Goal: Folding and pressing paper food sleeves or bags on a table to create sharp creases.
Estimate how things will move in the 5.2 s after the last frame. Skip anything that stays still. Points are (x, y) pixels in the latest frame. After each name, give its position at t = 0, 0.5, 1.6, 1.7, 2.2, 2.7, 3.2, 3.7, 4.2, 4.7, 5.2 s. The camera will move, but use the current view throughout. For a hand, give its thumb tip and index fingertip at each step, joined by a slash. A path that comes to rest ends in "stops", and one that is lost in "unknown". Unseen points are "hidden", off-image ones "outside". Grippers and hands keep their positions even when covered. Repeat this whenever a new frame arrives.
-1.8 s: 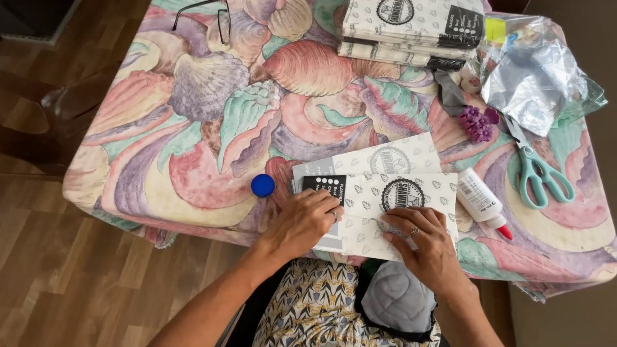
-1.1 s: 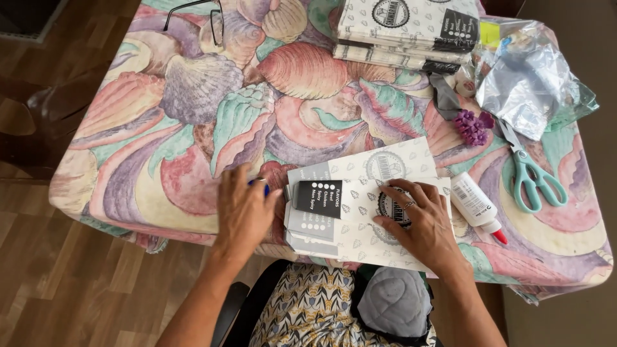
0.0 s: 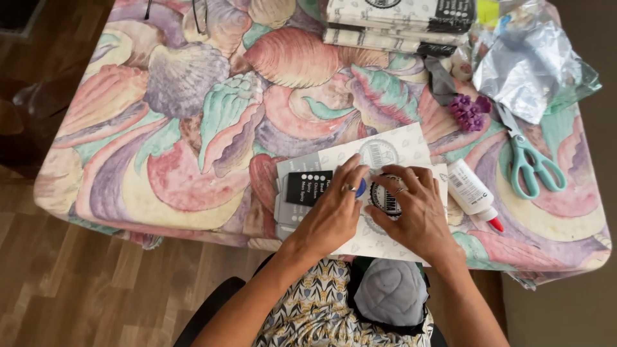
blue bottle cap: (360, 187) (371, 176) (461, 146) (461, 149) (476, 151) stops
folded shawarma paper sleeve: (368, 192) (353, 198) (246, 103) (234, 128) stops
stack of flat printed paper sheets: (368, 154) (368, 154) (368, 154) (368, 154) (367, 194) (369, 195) (368, 193) (368, 190) (368, 192) (392, 164) (410, 196)
left hand: (357, 198)/(366, 166) (299, 217)/(312, 209) (196, 147)/(201, 154) (201, 170)/(196, 173) (306, 258)/(286, 194) (304, 251)/(285, 195) (299, 250)/(282, 191) (295, 247)/(278, 187) (295, 213)/(290, 199) (302, 200)/(298, 174) (325, 218)/(302, 182)
right hand: (370, 209)/(373, 175) (370, 188)/(358, 179) (467, 151)/(460, 147) (468, 150)/(461, 145) (415, 271)/(444, 201) (418, 267)/(443, 231) (421, 261)/(444, 218) (428, 270)/(453, 206) (429, 220)/(427, 218) (455, 218)/(490, 188) (445, 225)/(460, 217)

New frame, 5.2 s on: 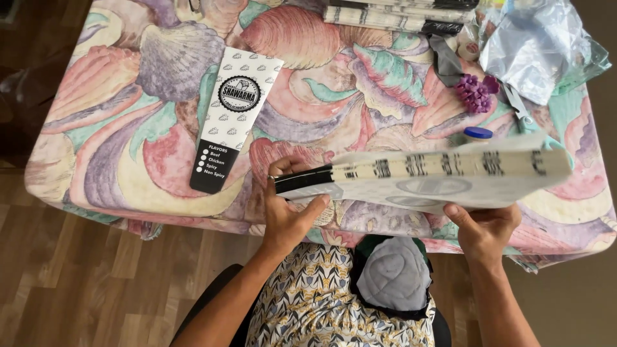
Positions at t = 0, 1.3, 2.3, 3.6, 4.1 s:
stack of flat printed paper sheets: (415, 175) (403, 155) (391, 170) stops
left hand: (327, 199)/(303, 162) (335, 175)/(313, 150) (354, 221)/(350, 210) (362, 223)/(357, 214) (357, 217)/(350, 215)
right hand: (449, 205)/(464, 197) (462, 175)/(476, 165) (447, 190)/(463, 179) (424, 218)/(419, 219) (418, 220)/(419, 220)

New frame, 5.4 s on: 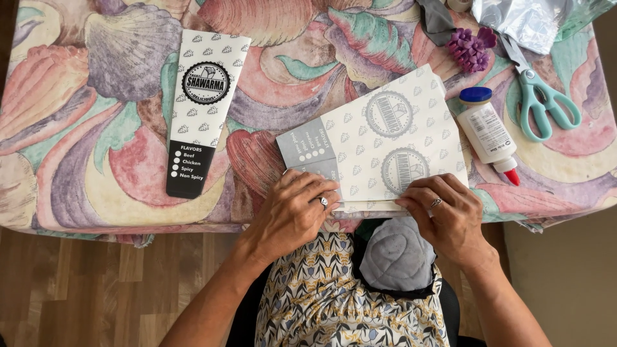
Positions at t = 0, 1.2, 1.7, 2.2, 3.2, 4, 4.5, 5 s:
left hand: (336, 206)/(333, 203) (337, 205)/(329, 203) (340, 211)/(332, 199) (336, 201)/(334, 193) (307, 206)/(301, 201) (308, 197)/(299, 203) (305, 193)/(285, 190) (320, 224)/(332, 200)
right hand: (399, 195)/(403, 197) (357, 201)/(358, 198) (357, 201)/(360, 194) (347, 201)/(348, 198) (355, 198)/(349, 204) (349, 195)/(349, 195) (353, 196)/(352, 197) (393, 198)/(390, 194)

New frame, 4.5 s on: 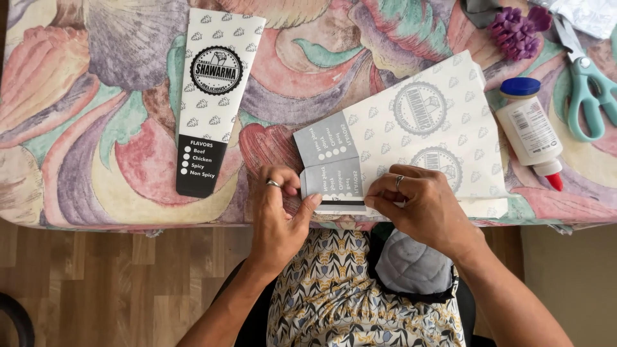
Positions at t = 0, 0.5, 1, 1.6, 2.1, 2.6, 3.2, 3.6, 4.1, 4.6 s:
blue bottle cap: (520, 87) (520, 87) (520, 87) (520, 87) (520, 87) (520, 87) (523, 80) (447, 207) (483, 210) (492, 211)
left hand: (318, 192)/(297, 189) (333, 223)/(347, 200) (383, 244)/(381, 196) (379, 253)/(410, 202) (380, 254)/(415, 200) (374, 251)/(411, 200) (354, 226)/(404, 196) stops
right hand: (370, 198)/(370, 199) (416, 202)/(412, 197) (409, 191)/(409, 192) (445, 206)/(443, 199) (461, 204)/(468, 203) (465, 203)/(478, 185) (506, 84)/(519, 80) (438, 222)/(438, 197) (476, 223)/(479, 198) (478, 223)/(485, 199)

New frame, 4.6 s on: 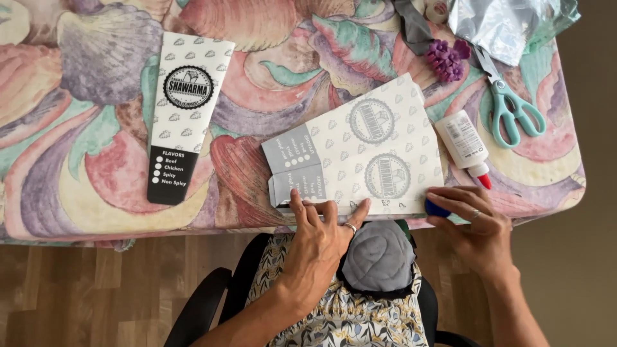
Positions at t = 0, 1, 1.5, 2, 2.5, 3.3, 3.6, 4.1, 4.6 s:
blue bottle cap: (437, 207) (330, 203) (315, 199) (279, 197) (264, 183) (240, 172) stops
left hand: (323, 227)/(369, 199) (313, 208)/(322, 193) (329, 221)/(321, 194) (285, 208)/(282, 198) (271, 193)/(268, 185) (281, 205)/(280, 210) (279, 199)/(272, 216) (319, 226)/(319, 218) (340, 216)/(321, 193)
right hand: (427, 218)/(431, 198) (316, 224)/(325, 174) (334, 214)/(341, 191) (351, 208)/(348, 206) (351, 207)/(345, 205) (354, 208)/(350, 204) (354, 198)/(350, 197) (348, 196)/(349, 198) (339, 158)/(348, 162)

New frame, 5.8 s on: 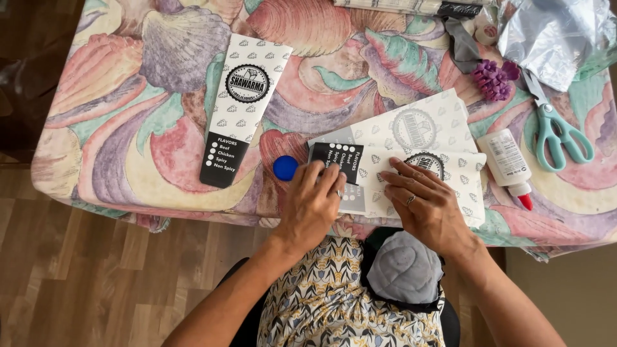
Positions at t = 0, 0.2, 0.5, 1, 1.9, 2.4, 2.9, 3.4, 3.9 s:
blue bottle cap: (285, 168) (285, 168) (285, 168) (285, 168) (285, 168) (285, 170) (357, 168) (437, 160) hidden
printed shawarma sleeve sheet: (395, 170) (396, 168) (397, 170) (400, 174) (394, 175) (398, 178) (411, 173) (393, 176) (396, 173)
left hand: (344, 185)/(339, 183) (338, 185)/(336, 185) (333, 181)/(334, 185) (331, 179)/(330, 185) (354, 191)/(370, 181) (382, 231)/(372, 200) (376, 230)/(378, 210) (379, 221)/(383, 194) (373, 223)/(385, 199)
right hand: (386, 191)/(384, 193) (388, 191)/(387, 191) (423, 205)/(418, 198) (440, 217)/(435, 205) (448, 218)/(439, 206) (270, 189)/(275, 176) (345, 168)/(341, 160) (429, 166)/(425, 150) (301, 159)/(296, 150)

